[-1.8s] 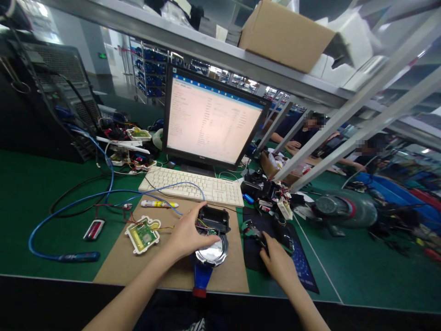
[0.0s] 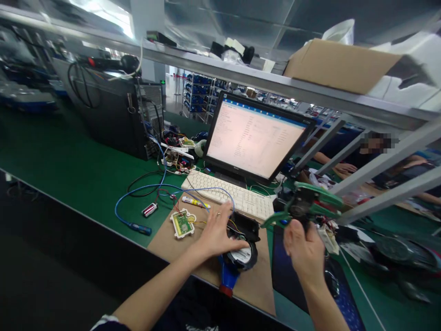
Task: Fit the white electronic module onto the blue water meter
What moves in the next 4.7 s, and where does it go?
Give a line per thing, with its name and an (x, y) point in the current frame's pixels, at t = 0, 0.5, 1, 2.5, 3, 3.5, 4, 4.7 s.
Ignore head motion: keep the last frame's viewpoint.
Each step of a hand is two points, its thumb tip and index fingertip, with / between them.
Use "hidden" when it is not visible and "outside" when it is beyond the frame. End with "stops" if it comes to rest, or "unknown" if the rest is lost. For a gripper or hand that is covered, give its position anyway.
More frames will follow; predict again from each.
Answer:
black plastic meter housing: (245, 227) (245, 222) (245, 222) (233, 227) stops
white electronic module with green board: (183, 223) (183, 223) (227, 216) (247, 224) stops
green and black wire stripper: (294, 238) (277, 258) (293, 254) stops
left hand: (242, 244)/(229, 207) (182, 235)/(176, 205) (234, 224)/(223, 196) (242, 245)/(239, 210) (242, 244)/(238, 210) (241, 244)/(238, 210) (242, 243)/(235, 209) (244, 245)/(235, 205)

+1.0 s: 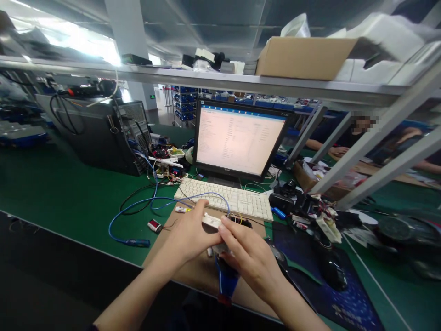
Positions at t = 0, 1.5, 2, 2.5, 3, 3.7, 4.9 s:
blue water meter: (228, 270) (232, 262) stops
black plastic meter housing: (239, 222) (225, 232) stops
white electronic module with green board: (213, 222) (239, 227) stops
left hand: (222, 229)/(209, 202) (237, 250)/(230, 213) (236, 249)/(229, 214) (235, 248)/(229, 214) (236, 248)/(227, 212) (238, 249)/(226, 209) (233, 249)/(229, 215)
right hand: (228, 248)/(219, 230) (242, 242)/(242, 229) (242, 243)/(241, 230) (242, 243)/(241, 230) (242, 242)/(241, 229) (242, 241)/(241, 230) (242, 242)/(243, 226)

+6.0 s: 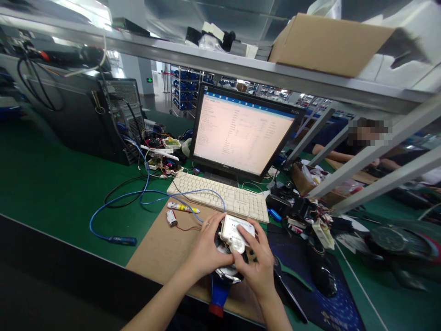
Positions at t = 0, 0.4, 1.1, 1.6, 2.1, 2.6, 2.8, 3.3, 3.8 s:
blue water meter: (225, 270) (225, 270) (225, 264) (227, 262) (229, 263) (204, 264) (194, 261) (182, 241) (165, 240)
black plastic meter housing: (219, 235) (219, 235) (232, 232) (232, 232) (238, 232) (224, 248) (219, 254) (200, 242) (194, 246)
white electronic module with green board: (237, 232) (237, 232) (177, 207) (181, 218) (181, 218) (181, 218) (201, 217) (204, 213) (205, 216)
green and black wire stripper: (284, 274) (284, 274) (284, 274) (284, 274) (284, 274) (284, 274) (280, 268) (261, 280) (279, 270)
left hand: (229, 254)/(225, 216) (229, 255)/(226, 216) (184, 215)/(166, 201) (202, 258)/(206, 250) (212, 255)/(211, 248) (205, 256)/(201, 244) (200, 275)/(196, 234) (178, 262)/(191, 216) (169, 258)/(171, 212)
right hand: (238, 248)/(239, 228) (238, 248)/(240, 231) (245, 248)/(256, 223) (266, 263)/(263, 251) (244, 248)/(241, 256) (255, 273)/(251, 276) (286, 287)/(286, 283) (255, 278)/(256, 288) (257, 278)/(251, 278)

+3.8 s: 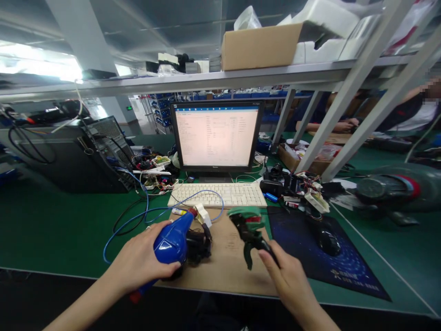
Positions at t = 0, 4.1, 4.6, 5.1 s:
blue water meter: (171, 246) hidden hidden (240, 256)
green and black wire stripper: (251, 234) (268, 248) stops
black plastic meter housing: hidden (329, 140) (385, 77) (336, 91)
white electronic module with label: hidden (313, 190) (313, 163) (299, 174)
right hand: (256, 255)/(254, 258) (343, 134)/(332, 128) (376, 92)/(358, 84) (351, 92)/(339, 71)

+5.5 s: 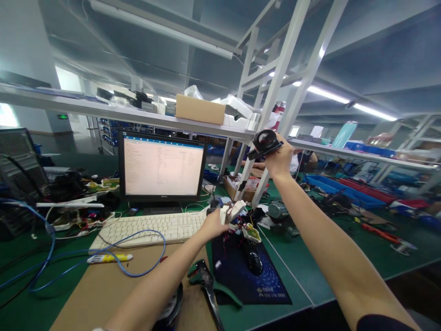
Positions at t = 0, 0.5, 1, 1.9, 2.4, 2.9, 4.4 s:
black plastic meter housing: (265, 144) (240, 182) (246, 160) (274, 173) (275, 164) (285, 159) (134, 247)
white electronic module with label: (236, 211) (234, 215) (233, 220) (234, 227) (237, 228) (211, 177) (46, 277)
white electronic module with green board: (225, 215) (238, 242) (228, 239) (239, 253) stops
blue battery pack: hidden hidden hidden hidden hidden (211, 227) outside
left hand: (229, 228)/(223, 210) (230, 229)/(233, 231) (230, 232)/(227, 216) (232, 215)/(232, 216) (238, 237)/(236, 225) (206, 175)/(207, 175) (20, 287)/(34, 270)
right hand: (264, 145)/(258, 134) (247, 180)/(238, 171) (251, 166)/(242, 151) (266, 170)/(262, 161) (264, 162)/(262, 153) (273, 164)/(272, 159) (146, 246)/(150, 256)

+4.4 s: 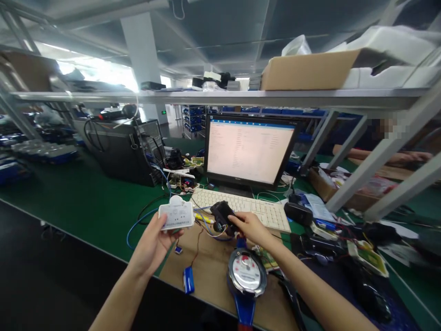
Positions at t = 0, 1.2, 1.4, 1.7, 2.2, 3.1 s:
black plastic meter housing: (223, 215) (215, 226) (215, 226) (217, 225) (240, 234) (237, 240)
white electronic module with label: (176, 214) (188, 240) (187, 241) (185, 243) (177, 239) (198, 250)
white electronic module with green board: (268, 260) (279, 252) (284, 248) stops
left hand: (169, 215)/(172, 208) (182, 234)/(187, 230) (176, 233)/(184, 232) (168, 229)/(185, 230) (182, 217)/(180, 227) (251, 263)/(234, 227)

